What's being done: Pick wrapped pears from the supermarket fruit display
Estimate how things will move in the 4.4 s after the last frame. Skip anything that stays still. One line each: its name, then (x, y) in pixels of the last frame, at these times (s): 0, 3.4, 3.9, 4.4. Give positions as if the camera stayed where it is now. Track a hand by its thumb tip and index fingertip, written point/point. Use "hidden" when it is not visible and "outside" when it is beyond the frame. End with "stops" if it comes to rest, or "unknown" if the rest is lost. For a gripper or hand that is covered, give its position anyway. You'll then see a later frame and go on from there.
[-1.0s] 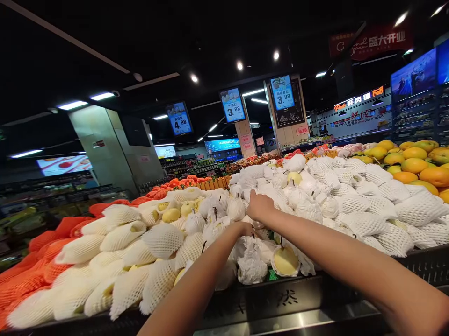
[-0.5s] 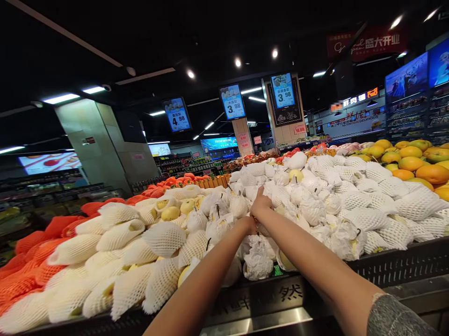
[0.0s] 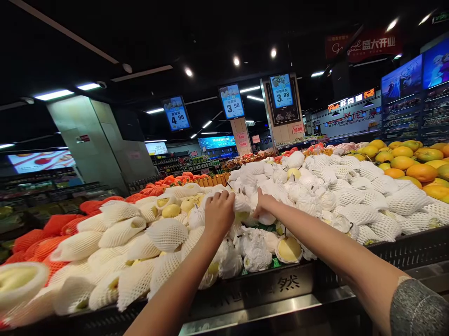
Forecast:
right hand: (254, 215)/(259, 189) outside outside/(385, 333) outside

